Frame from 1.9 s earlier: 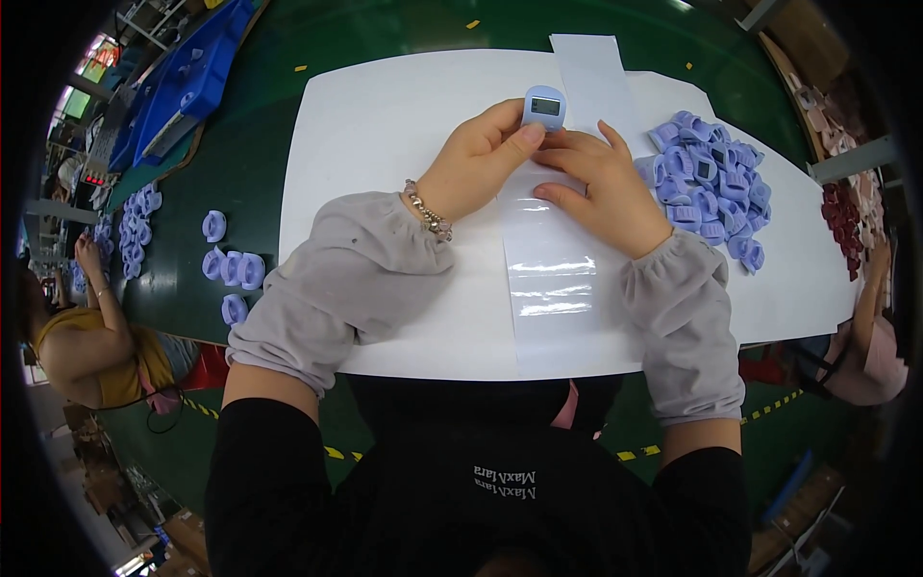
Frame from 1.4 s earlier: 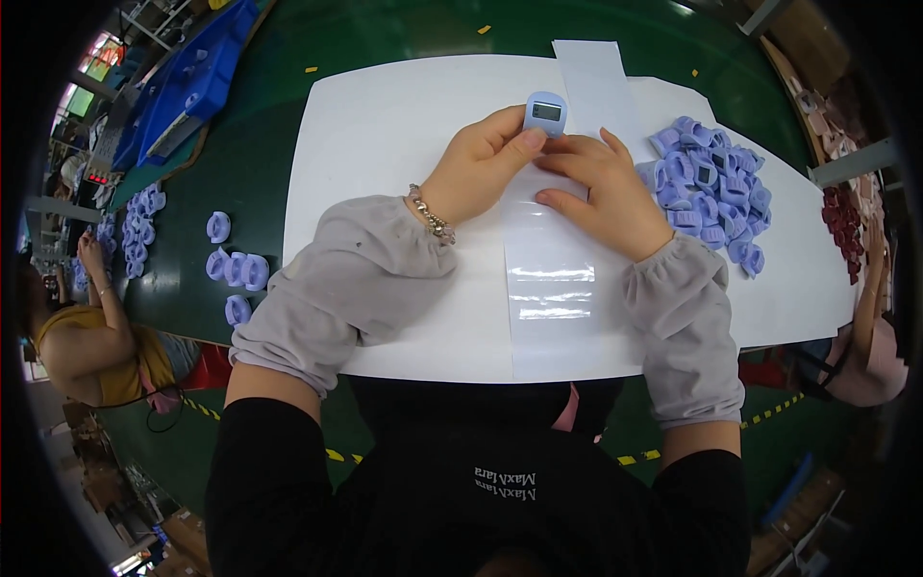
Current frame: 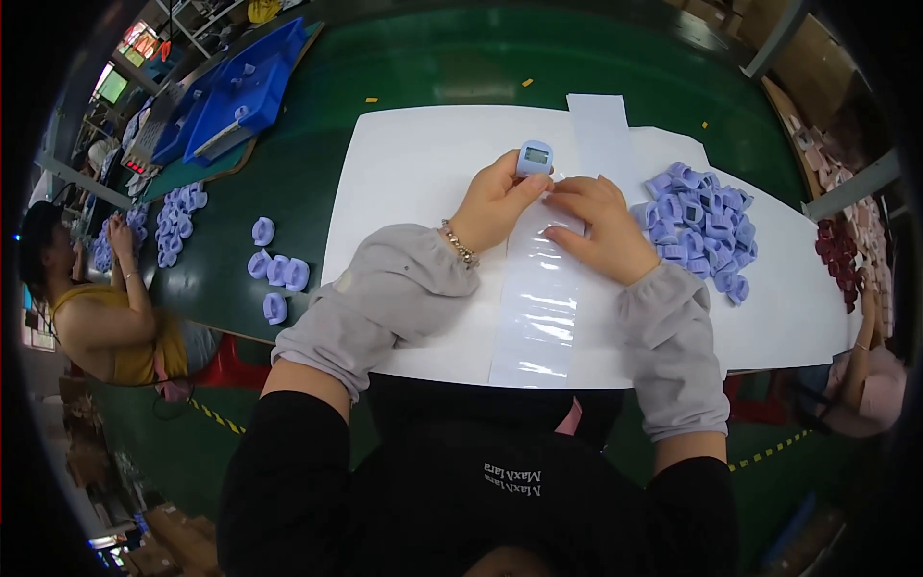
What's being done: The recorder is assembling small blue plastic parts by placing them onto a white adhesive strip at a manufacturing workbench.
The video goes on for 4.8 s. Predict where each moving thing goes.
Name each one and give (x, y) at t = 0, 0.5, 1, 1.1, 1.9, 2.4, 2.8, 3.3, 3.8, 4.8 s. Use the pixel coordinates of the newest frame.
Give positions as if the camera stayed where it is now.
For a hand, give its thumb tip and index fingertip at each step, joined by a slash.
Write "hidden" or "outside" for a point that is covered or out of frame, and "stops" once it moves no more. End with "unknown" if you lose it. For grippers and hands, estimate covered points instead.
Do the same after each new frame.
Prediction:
light blue finger counter with display: (535, 159) (535, 160) (536, 159) (537, 159) (532, 164) (542, 173) (549, 183) (546, 183) (544, 173) (511, 143)
glossy adhesive film strip: (541, 288) (541, 288) (541, 288) (541, 288) (541, 288) (541, 288) (541, 288) (541, 288) (541, 288) (554, 270)
left hand: (542, 180)/(548, 167) (540, 180)/(547, 169) (534, 180)/(545, 165) (535, 180)/(544, 166) (536, 186)/(540, 170) (541, 193)/(551, 182) (544, 201)/(558, 194) (541, 204)/(555, 196) (547, 194)/(555, 181) (527, 175)/(517, 154)
right hand: (556, 234)/(554, 203) (556, 234)/(552, 204) (554, 236)/(550, 205) (552, 239)/(549, 206) (551, 239)/(550, 208) (560, 218)/(558, 167) unknown

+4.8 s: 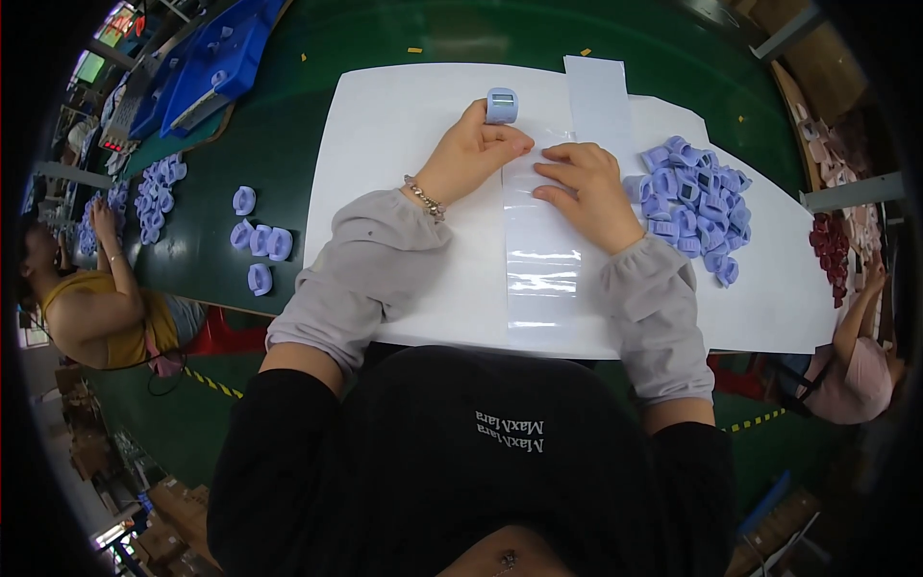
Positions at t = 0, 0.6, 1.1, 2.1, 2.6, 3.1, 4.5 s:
light blue finger counter with display: (502, 105) (507, 114) (532, 134) (548, 161) (498, 99) hidden hidden
glossy adhesive film strip: (542, 241) (536, 233) (551, 253) (556, 262) (556, 249) stops
left hand: (518, 140)/(508, 116) (526, 152)/(512, 123) (529, 151)/(536, 140) (542, 182)/(548, 171) (472, 97)/(479, 109) (237, 179)/(210, 166) (178, 184)/(168, 185)
right hand: (545, 189)/(543, 170) (553, 169)/(550, 158) (565, 173)/(571, 169) (558, 175)/(563, 170) (580, 159)/(574, 153) (535, 234)/(522, 192) (555, 227)/(548, 188)

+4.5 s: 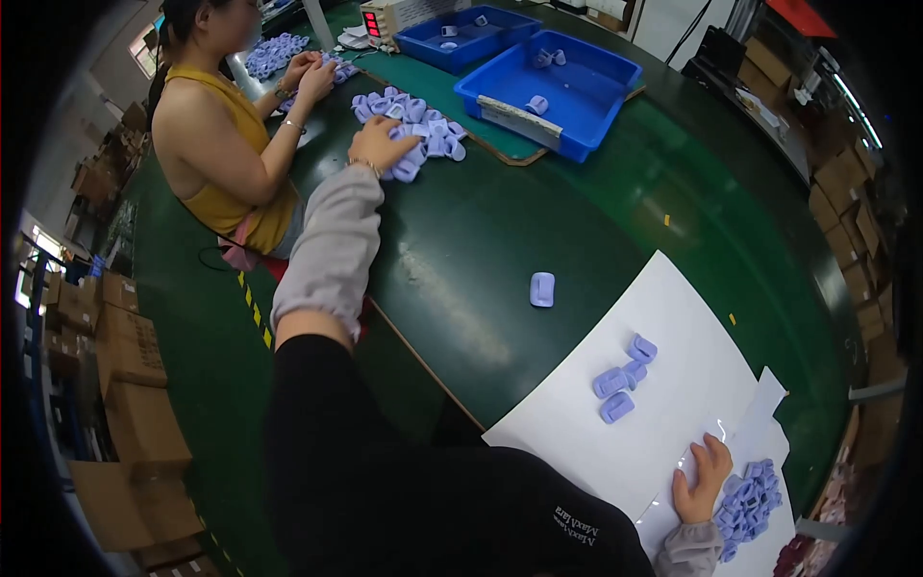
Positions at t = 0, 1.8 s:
light blue finger counter: (542, 290) (617, 297)
heap of light blue counters: (410, 130) (549, 285)
left hand: (418, 142)/(401, 126) (602, 191)/(604, 173)

